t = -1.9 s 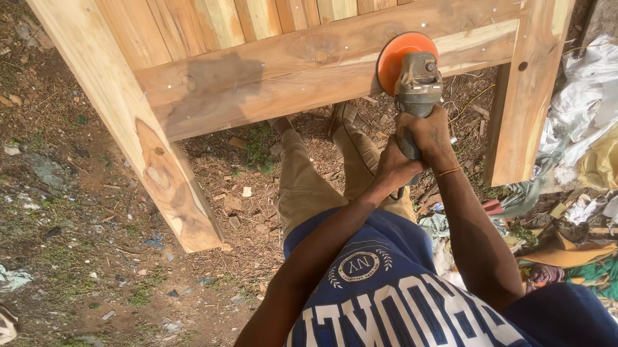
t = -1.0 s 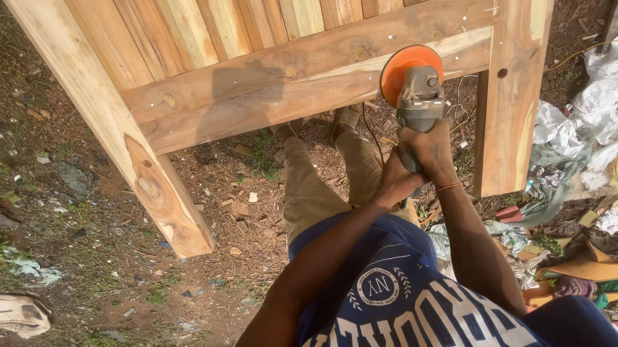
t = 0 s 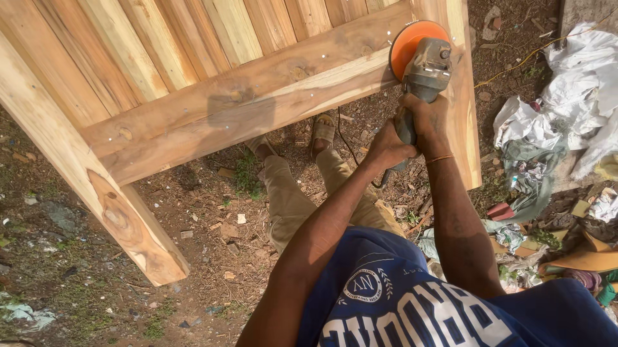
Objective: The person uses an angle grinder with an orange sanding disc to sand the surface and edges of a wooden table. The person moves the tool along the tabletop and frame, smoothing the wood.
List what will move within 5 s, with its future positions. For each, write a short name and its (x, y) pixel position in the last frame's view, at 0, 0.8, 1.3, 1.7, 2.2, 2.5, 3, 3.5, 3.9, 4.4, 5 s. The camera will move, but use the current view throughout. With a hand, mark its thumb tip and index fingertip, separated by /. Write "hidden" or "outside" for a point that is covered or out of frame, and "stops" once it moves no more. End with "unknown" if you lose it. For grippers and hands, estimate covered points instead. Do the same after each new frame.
angle grinder with orange sanding disc: (425, 73) (252, 112) (135, 141) (93, 166) (127, 155) (138, 146) (193, 135) (194, 145) (234, 124) (172, 167) (319, 141)
left hand: (416, 152)/(402, 128) (302, 167)/(293, 151) (206, 179)/(199, 167) (157, 194)/(150, 181) (183, 190)/(174, 178) (205, 177)/(191, 167) (261, 163)/(242, 150) (260, 176)/(241, 161) (291, 177)/(282, 162) (231, 215)/(227, 202) (316, 203)/(302, 178)
right hand: (405, 99)/(406, 98) (251, 144)/(260, 131) (140, 173)/(154, 157) (107, 190)/(115, 172) (142, 181)/(157, 166) (148, 176)/(153, 159) (196, 166)/(205, 148) (199, 176)/(208, 159) (230, 157)/(241, 149) (180, 196)/(191, 182) (300, 169)/(306, 159)

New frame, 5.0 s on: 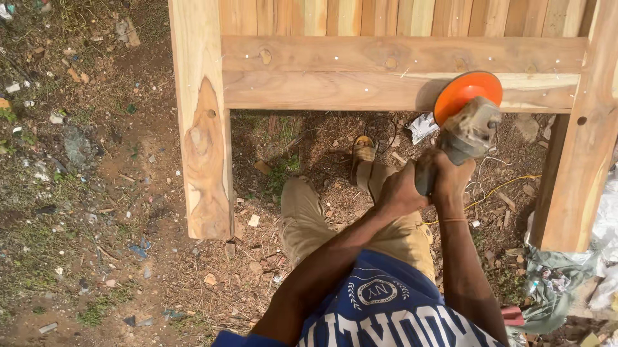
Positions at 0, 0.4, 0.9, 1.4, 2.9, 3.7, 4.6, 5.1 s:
angle grinder with orange sanding disc: (468, 130) (366, 155) (339, 118) (402, 122) (499, 126) (500, 124) (438, 119) (394, 117)
left hand: (427, 198)/(416, 169) (358, 163)/(359, 144) (354, 141)/(350, 129) (380, 145)/(375, 122) (453, 145)/(451, 127) (452, 143)/(451, 125) (410, 141)/(406, 124) (380, 142)/(373, 121)
right hand: (437, 152)/(439, 147) (348, 164)/(351, 144) (327, 145)/(337, 130) (369, 136)/(379, 129) (460, 139)/(477, 125) (462, 138)/(479, 123) (404, 135)/(421, 122) (363, 135)/(375, 125)

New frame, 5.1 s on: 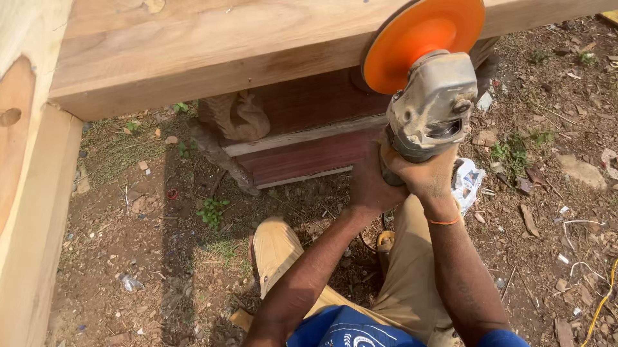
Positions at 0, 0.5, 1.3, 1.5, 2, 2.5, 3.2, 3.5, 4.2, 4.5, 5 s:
angle grinder with orange sanding disc: (431, 101) (371, 123) (235, 115) (205, 119) (240, 157) (262, 188) (271, 305) (235, 310) (174, 205) (168, 169) (173, 174)
left hand: (419, 177)/(391, 143) (377, 187)/(357, 161) (302, 190)/(279, 160) (292, 190)/(269, 163) (310, 212)/(288, 185) (294, 238)/(248, 231) (313, 337)/(266, 300) (294, 317)/(253, 294) (253, 254)/(217, 234) (249, 229)/(218, 214) (251, 234)/(212, 215)
right hand: (385, 149)/(401, 120) (331, 167)/(345, 141) (208, 182)/(221, 155) (184, 187)/(195, 148) (224, 214)/(232, 170) (252, 263)/(231, 229) outside/(249, 316) outside/(219, 331) (196, 274)/(177, 243) (192, 238)/(172, 209) (193, 247)/(170, 216)

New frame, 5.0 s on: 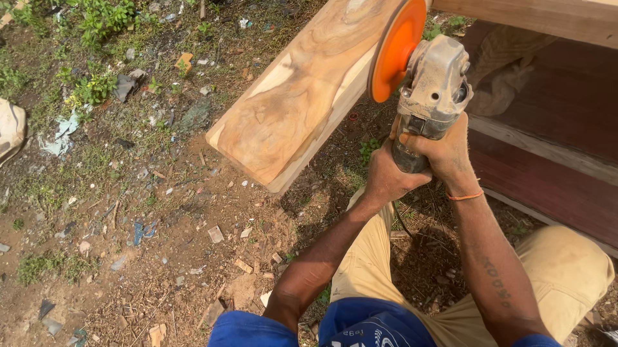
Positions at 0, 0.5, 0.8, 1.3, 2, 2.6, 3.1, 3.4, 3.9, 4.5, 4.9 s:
angle grinder with orange sanding disc: (430, 85) (372, 174) (359, 204) (380, 176) (425, 101) (395, 147) (366, 184) (423, 97) (509, 208) outside outside
left hand: (431, 172)/(413, 137) (396, 238)/(384, 197) (388, 247)/(375, 205) (398, 231)/(389, 190) (427, 182)/(410, 148) (408, 224)/(393, 182) (396, 235)/(388, 207) (423, 185)/(411, 156) (456, 273)/(475, 254) outside outside
right hand: (408, 140)/(409, 110) (353, 219)/(362, 178) (347, 237)/(354, 192) (366, 218)/(377, 170) (400, 152)/(404, 121) (369, 197)/(382, 152) (359, 221)/(368, 176) (399, 152)/(405, 119) (470, 247)/(514, 208) outside outside

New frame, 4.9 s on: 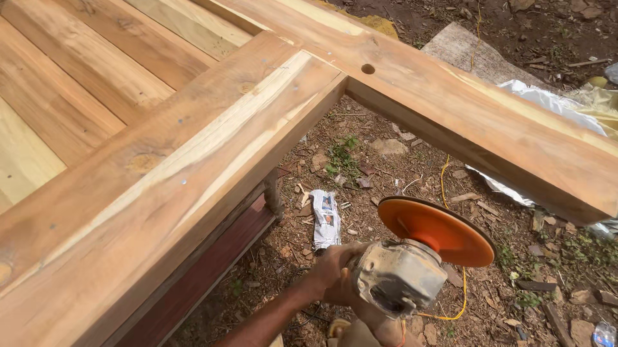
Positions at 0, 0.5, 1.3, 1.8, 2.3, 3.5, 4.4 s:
angle grinder with orange sanding disc: (406, 270) (348, 163) (362, 145) (446, 205) (451, 202) (526, 264) (489, 223)
left hand: (358, 251)/(370, 253) (368, 238)/(369, 202) (359, 225)/(364, 197) (407, 267)/(410, 240) (411, 264)/(414, 222) (450, 294)/(449, 254) (448, 271)/(458, 252)
right hand: (338, 274)/(358, 250) (316, 203)/(351, 172) (317, 185)/(346, 160) (386, 226)/(401, 213) (388, 222)/(410, 207) (443, 261)/(467, 247) (423, 243)/(446, 227)

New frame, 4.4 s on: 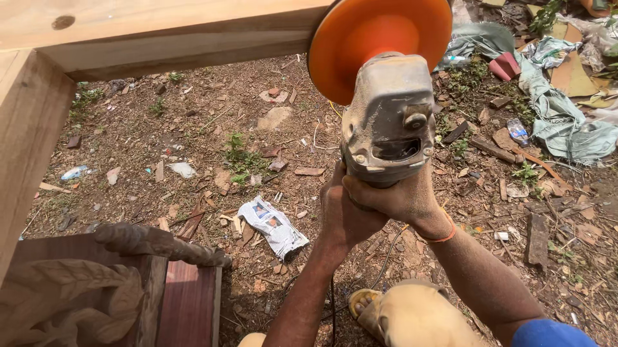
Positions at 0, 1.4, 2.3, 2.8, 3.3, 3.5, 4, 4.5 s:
angle grinder with orange sanding disc: (388, 114) (402, 115) (357, 116) (265, 128) (244, 101) (233, 109) (214, 109) (209, 107)
left hand: (392, 191)/(385, 165) (392, 192)/(376, 161) (371, 201)/(336, 152) (332, 203)/(311, 177) (321, 193)/(292, 159) (315, 192)/(286, 160) (314, 192)/(296, 173) (308, 187)/(289, 167)
right hand: (348, 185)/(355, 151) (359, 185)/(367, 152) (315, 185)/(322, 148) (257, 203)/(259, 164) (232, 188)/(234, 159) (213, 200)/(211, 164) (210, 198)/(209, 147) (206, 195)/(200, 139)

